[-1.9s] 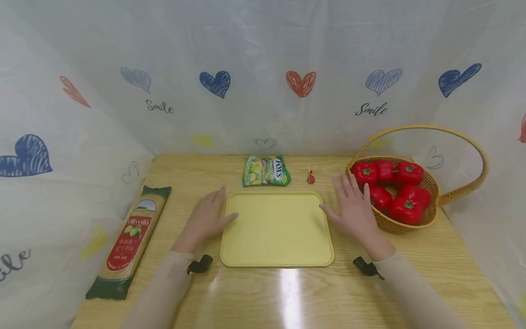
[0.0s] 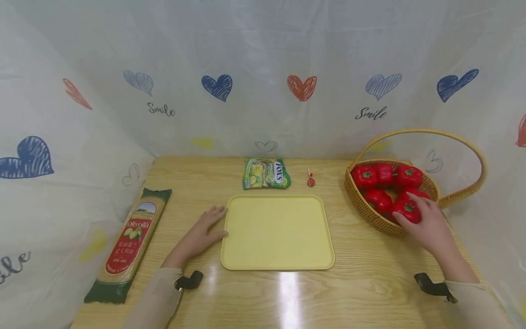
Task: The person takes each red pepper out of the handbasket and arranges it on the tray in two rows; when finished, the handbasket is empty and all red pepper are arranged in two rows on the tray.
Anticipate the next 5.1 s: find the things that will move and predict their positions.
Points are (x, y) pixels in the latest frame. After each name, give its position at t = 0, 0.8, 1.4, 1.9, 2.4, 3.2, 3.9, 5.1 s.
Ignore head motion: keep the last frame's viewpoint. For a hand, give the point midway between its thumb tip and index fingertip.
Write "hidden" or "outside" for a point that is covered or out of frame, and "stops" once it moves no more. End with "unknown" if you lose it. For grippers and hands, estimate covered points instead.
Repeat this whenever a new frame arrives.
red bell pepper: (407, 210) (407, 211) (408, 206) (404, 203) (396, 200) (373, 200) (357, 203) (331, 205)
right hand: (403, 204) (402, 209) (405, 203) (402, 197) (394, 194) (370, 196) (353, 200) (326, 202)

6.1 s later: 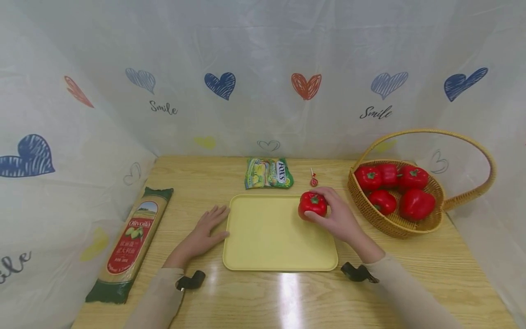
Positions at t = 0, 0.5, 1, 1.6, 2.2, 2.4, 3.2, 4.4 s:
red bell pepper: (312, 206) (303, 205) (293, 203) (276, 203) (259, 202) (255, 201) (247, 200) (247, 200)
right hand: (306, 203) (295, 203) (285, 201) (268, 201) (250, 201) (247, 200) (238, 199) (237, 198)

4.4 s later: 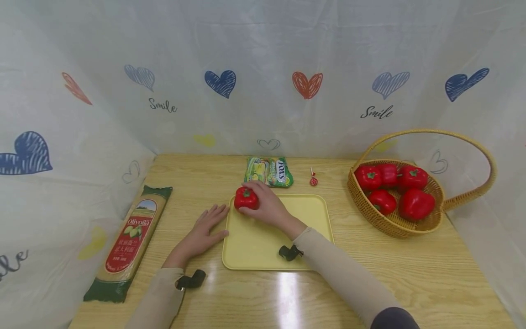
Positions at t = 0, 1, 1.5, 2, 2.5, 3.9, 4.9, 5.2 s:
right hand: (237, 197) (241, 198) (251, 198) (261, 198) (273, 201) (314, 196) (348, 183) (357, 179)

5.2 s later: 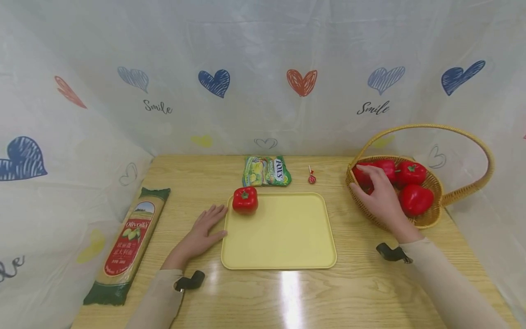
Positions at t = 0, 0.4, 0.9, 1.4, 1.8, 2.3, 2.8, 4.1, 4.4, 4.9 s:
red bell pepper: (363, 175) (363, 175) (367, 174) (366, 173) (366, 173) (367, 174) (370, 175) (374, 177) stops
right hand: (354, 177) (362, 173) (367, 169) (364, 170) (363, 172) (365, 172) (368, 172) (372, 173) stops

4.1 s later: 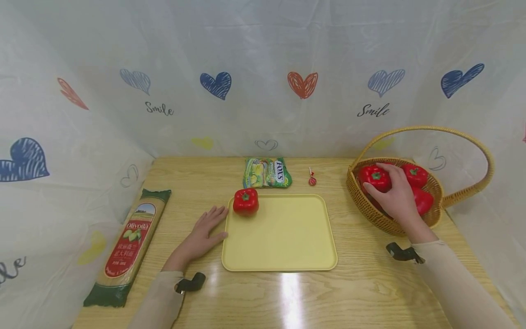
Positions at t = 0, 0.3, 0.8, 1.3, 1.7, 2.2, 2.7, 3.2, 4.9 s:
red bell pepper: (375, 178) (375, 178) (375, 180) (375, 181) (369, 185) (355, 193) (345, 198) (335, 202) (294, 200)
right hand: (372, 175) (372, 175) (373, 175) (371, 177) (364, 181) (351, 190) (341, 196) (332, 200) (288, 199)

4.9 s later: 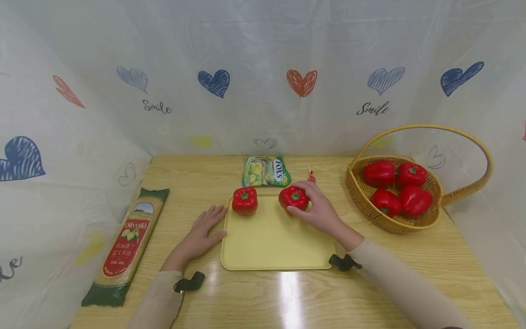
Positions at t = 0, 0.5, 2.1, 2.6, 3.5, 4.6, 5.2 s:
red bell pepper: (293, 199) (284, 196) (279, 196) stops
right hand: (287, 198) (279, 194) (272, 196) (274, 195) (284, 194) (313, 196) (341, 194)

